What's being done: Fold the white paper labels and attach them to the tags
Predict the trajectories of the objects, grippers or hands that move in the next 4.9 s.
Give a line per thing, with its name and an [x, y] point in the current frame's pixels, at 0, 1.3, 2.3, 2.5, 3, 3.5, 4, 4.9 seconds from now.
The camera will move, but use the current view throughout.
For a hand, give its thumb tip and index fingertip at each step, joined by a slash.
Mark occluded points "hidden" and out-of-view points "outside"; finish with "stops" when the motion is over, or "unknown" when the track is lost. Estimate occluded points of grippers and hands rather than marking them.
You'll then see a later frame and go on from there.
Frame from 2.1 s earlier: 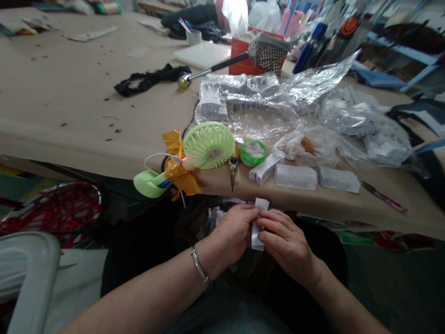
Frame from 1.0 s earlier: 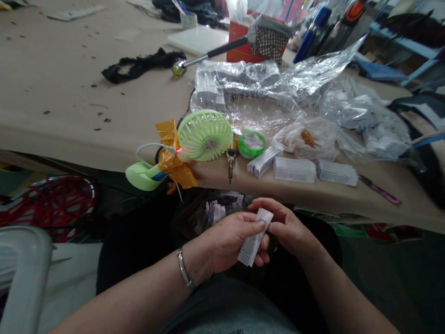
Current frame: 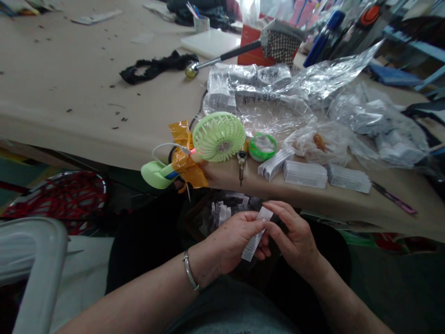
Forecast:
white paper label set: [257, 235] [239, 195] [238, 198] hidden hidden hidden hidden hidden
white paper label set: hidden hidden hidden hidden [274, 187] [267, 212] [278, 218] [272, 222]
left hand: [276, 223]/[272, 230] [238, 193]/[244, 199] [235, 197]/[241, 202] [235, 202]/[240, 197] [264, 199]/[268, 205] [275, 200]/[279, 203] [287, 206]/[293, 210] [283, 207]/[288, 214]
right hand: [269, 223]/[264, 207] [244, 193]/[244, 197] [257, 198]/[255, 195] [273, 190]/[274, 178] [278, 201]/[274, 200] [295, 195]/[295, 181] [292, 215]/[284, 217] [322, 202]/[332, 183]

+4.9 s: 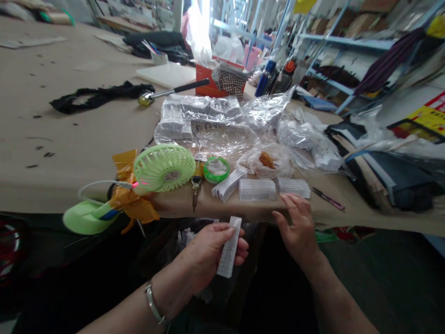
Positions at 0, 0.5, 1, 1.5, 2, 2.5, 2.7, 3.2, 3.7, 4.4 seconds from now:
white paper label set: [229, 247] [230, 249] [222, 248] [219, 250] [217, 253] [220, 263] [217, 264] [218, 275] [210, 265] [207, 261]
left hand: [239, 229]/[244, 234] [237, 232]/[243, 236] [233, 234]/[233, 235] [231, 230]/[233, 237] [228, 232]/[231, 237] [235, 241]/[236, 254] [232, 242]/[233, 254] [235, 254]/[234, 266] [228, 245]/[227, 254] [219, 239]/[220, 258]
right hand: [274, 216]/[278, 197] [295, 213]/[291, 210] [229, 258]/[221, 262] [228, 260]/[219, 264] [228, 265]/[222, 258] [229, 236]/[233, 239] [229, 240]/[229, 232] [227, 260]/[223, 250] [224, 250]/[217, 232] [218, 237]/[219, 240]

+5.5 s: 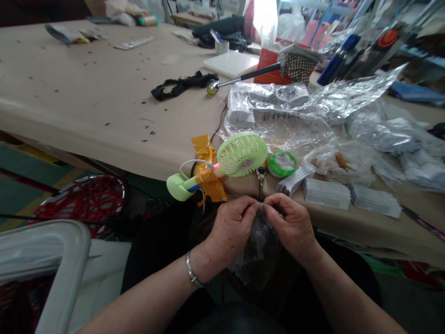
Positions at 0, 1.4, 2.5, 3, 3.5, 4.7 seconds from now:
white paper label set: hidden hidden [293, 226] [294, 232] [302, 240] [296, 243]
left hand: [257, 207]/[261, 212] [246, 224]/[251, 225] [299, 214]/[303, 217] [302, 219]/[307, 223] [320, 228]/[320, 233] [303, 229]/[308, 235]
right hand: [266, 207]/[266, 212] [302, 179]/[298, 175] [317, 224]/[316, 208] [330, 216]/[324, 213] [309, 244]/[302, 247] [377, 229]/[371, 225]

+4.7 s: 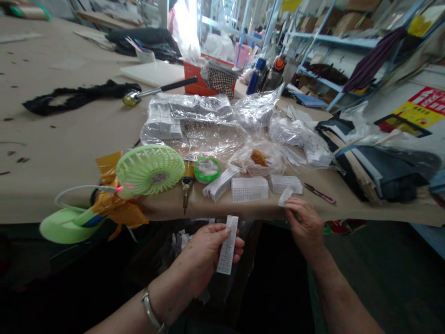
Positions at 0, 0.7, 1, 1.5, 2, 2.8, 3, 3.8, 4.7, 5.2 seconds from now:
white paper label set: [227, 245] [217, 246] [216, 247] [218, 259] [209, 272] [202, 266] [200, 266] [189, 235] [185, 223] [187, 223]
left hand: [233, 229]/[237, 233] [228, 233]/[230, 234] [226, 229]/[228, 234] [228, 238]/[233, 248] [224, 253]/[225, 263] [219, 247]/[219, 258] [218, 247]/[219, 256] [195, 238]/[199, 250] [181, 222]/[189, 228] [181, 227]/[190, 233]
right hand: [287, 210]/[284, 207] [227, 258]/[219, 261] [226, 259]/[217, 261] [226, 232]/[229, 234] [219, 253]/[212, 233] [215, 251]/[209, 231] [213, 249]/[207, 230] [193, 231]/[196, 236] [190, 219]/[190, 223] [192, 226]/[191, 225]

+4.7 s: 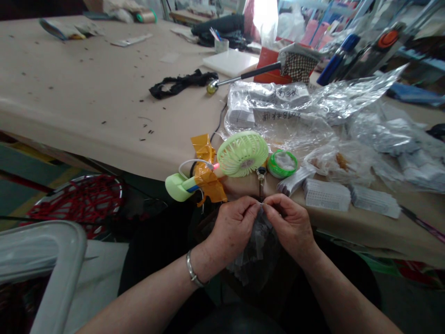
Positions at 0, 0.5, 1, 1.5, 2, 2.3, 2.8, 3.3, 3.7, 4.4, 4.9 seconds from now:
white paper label set: hidden hidden hidden [290, 226] [289, 236] [297, 243] [299, 245] [293, 246] [297, 247] [288, 242] [285, 245]
left hand: [258, 207]/[263, 214] [258, 212]/[264, 219] [258, 225]/[263, 226] [295, 211]/[299, 217] [297, 222]/[300, 226] [309, 230]/[314, 234] [313, 234]/[313, 237] [301, 231]/[303, 235] [304, 232]/[310, 238] [302, 229]/[300, 233] [300, 231]/[302, 237]
right hand: [266, 207]/[264, 210] [267, 214]/[265, 212] [289, 208]/[289, 196] [299, 244]/[291, 244] [322, 213]/[319, 207] [319, 236]/[314, 236] [305, 254]/[299, 254] [355, 224]/[361, 208] [354, 243]/[354, 237] [292, 255]/[284, 256] [291, 259]/[283, 258]

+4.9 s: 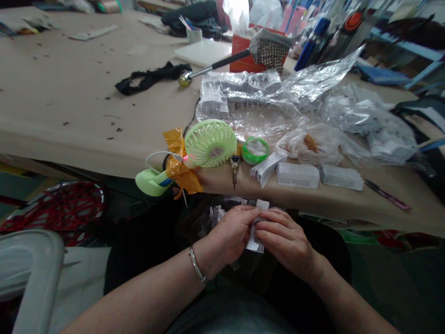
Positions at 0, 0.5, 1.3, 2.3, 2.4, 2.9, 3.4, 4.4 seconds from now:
white paper label set: [257, 226] [258, 235] [254, 253] [244, 239] [243, 238] [237, 208] [233, 198] [231, 199]
left hand: [270, 212]/[271, 217] [264, 214]/[273, 225] [273, 242]/[271, 250] [262, 224]/[259, 234] [260, 223]/[257, 233] [241, 212]/[245, 220] [230, 196]/[236, 203] [229, 204]/[234, 206]
right hand: [264, 239]/[255, 239] [267, 212]/[269, 212] [269, 243]/[257, 232] [257, 222]/[254, 212] [255, 217]/[253, 216] [240, 206]/[240, 210] [237, 195]/[237, 200] [254, 204]/[251, 201]

